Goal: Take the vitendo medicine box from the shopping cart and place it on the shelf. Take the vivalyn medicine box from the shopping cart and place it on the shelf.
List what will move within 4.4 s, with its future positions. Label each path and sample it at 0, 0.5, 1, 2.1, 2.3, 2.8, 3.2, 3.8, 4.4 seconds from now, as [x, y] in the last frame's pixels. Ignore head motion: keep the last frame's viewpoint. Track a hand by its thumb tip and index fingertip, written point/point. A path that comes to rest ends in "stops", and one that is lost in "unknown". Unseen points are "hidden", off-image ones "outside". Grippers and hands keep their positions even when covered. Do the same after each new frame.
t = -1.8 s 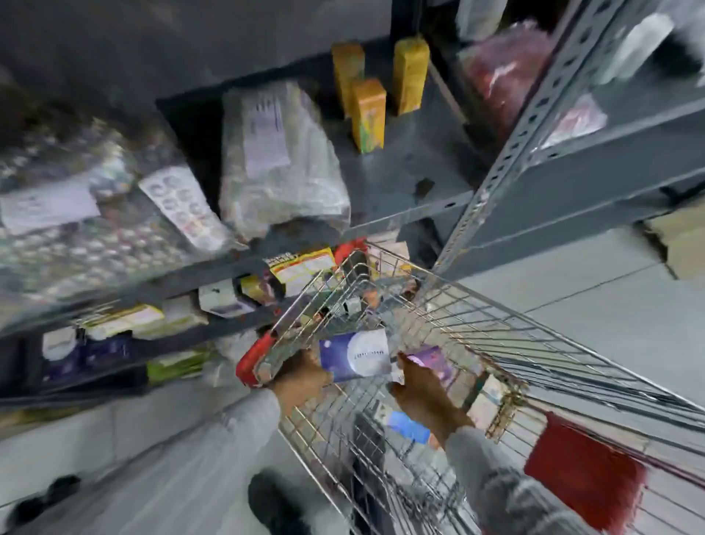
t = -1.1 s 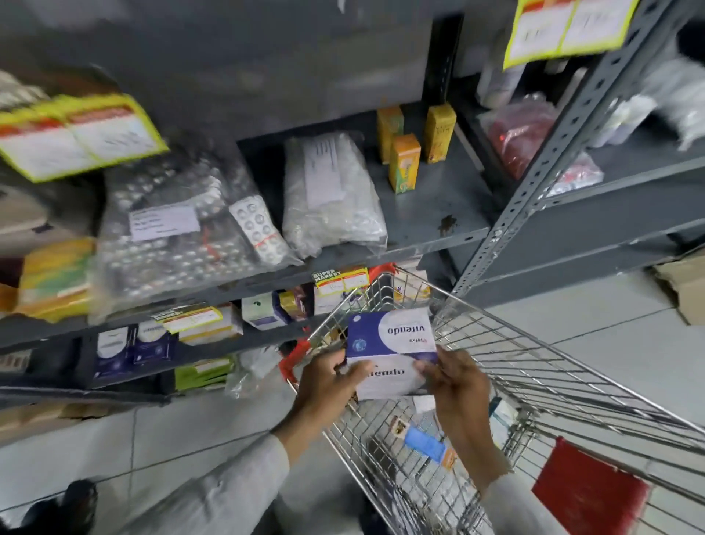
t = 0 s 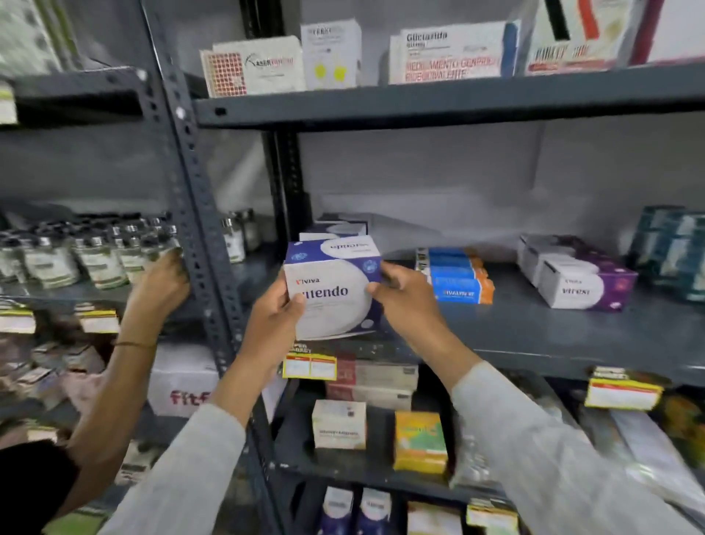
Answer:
blue and white Vitendo box: [334, 287] [325, 282] [313, 285] stops
blue and orange Vivalyn box: hidden hidden hidden outside outside outside [506, 318] [452, 315] [453, 316]
left hand: [299, 299]/[308, 271] [302, 289]/[305, 262] [545, 430]/[537, 394] outside outside [600, 402]/[574, 350] [437, 339]/[416, 317] [433, 341]/[416, 321] [621, 511]/[620, 482]
right hand: [371, 289]/[362, 269] [349, 291]/[354, 267] [617, 436]/[609, 416] outside outside outside [524, 331]/[512, 298] [465, 320]/[455, 296] [695, 509]/[662, 489]

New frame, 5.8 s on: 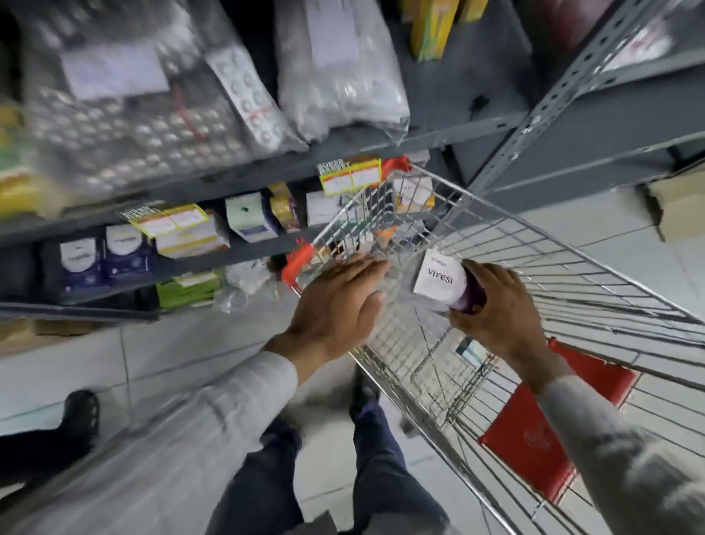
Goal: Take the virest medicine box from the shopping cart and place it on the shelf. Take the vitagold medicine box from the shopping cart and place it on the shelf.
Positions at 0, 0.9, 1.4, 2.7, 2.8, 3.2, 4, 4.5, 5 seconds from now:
teal and white Vitagold box: [471, 352] hidden hidden [486, 327] [485, 326] [467, 323] hidden hidden hidden

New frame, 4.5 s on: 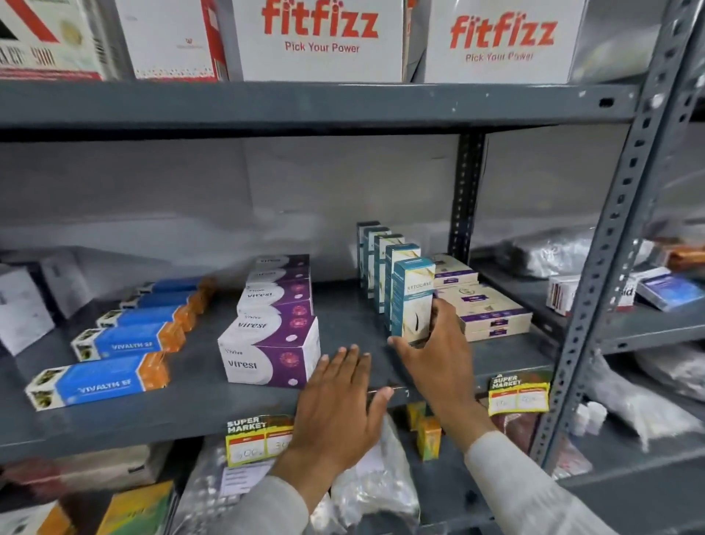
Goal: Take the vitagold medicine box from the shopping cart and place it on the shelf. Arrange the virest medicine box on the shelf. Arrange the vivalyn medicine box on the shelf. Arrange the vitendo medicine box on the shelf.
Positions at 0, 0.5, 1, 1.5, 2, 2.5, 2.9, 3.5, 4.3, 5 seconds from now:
purple and white Virest box: [270, 350] [270, 350] [270, 350] [271, 353] [286, 347] [292, 348] [299, 341] [305, 338] [329, 333] [329, 333]
left hand: [389, 387]/[365, 349] [390, 388]/[367, 353] [391, 385]/[368, 346] [218, 380]/[223, 351] [212, 414]/[204, 381] [213, 415]/[204, 380] [209, 415]/[200, 378] [178, 413]/[183, 377] outside outside
right hand: [389, 342]/[432, 301] [392, 338]/[430, 307] [397, 341]/[433, 315] [292, 364]/[329, 317] [289, 356]/[305, 313] [294, 353]/[308, 311] [288, 349]/[306, 309] [291, 350]/[311, 301] [117, 379]/[126, 355] [119, 381]/[121, 347]

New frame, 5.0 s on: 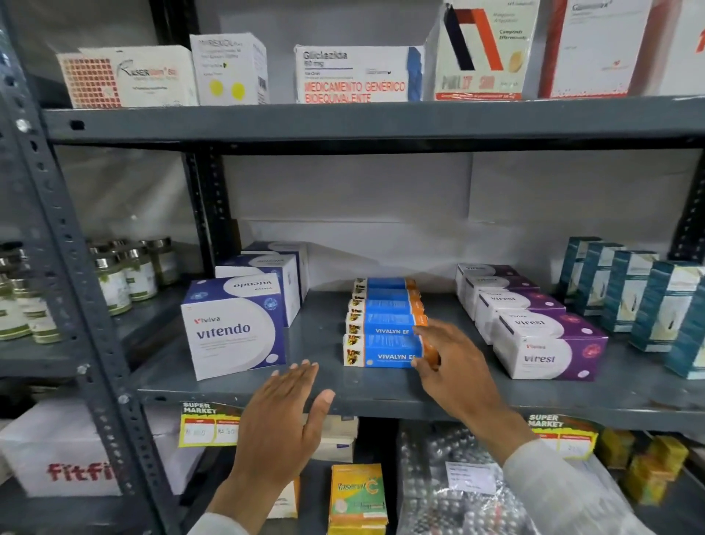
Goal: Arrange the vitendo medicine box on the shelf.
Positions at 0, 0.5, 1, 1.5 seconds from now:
left hand: [327, 393]/[314, 369] [155, 313]/[200, 315] [150, 299]/[205, 305] [157, 298]/[205, 301]
right hand: [418, 360]/[414, 330] [256, 313]/[272, 299] [260, 312]/[255, 307] [251, 316]/[256, 305]

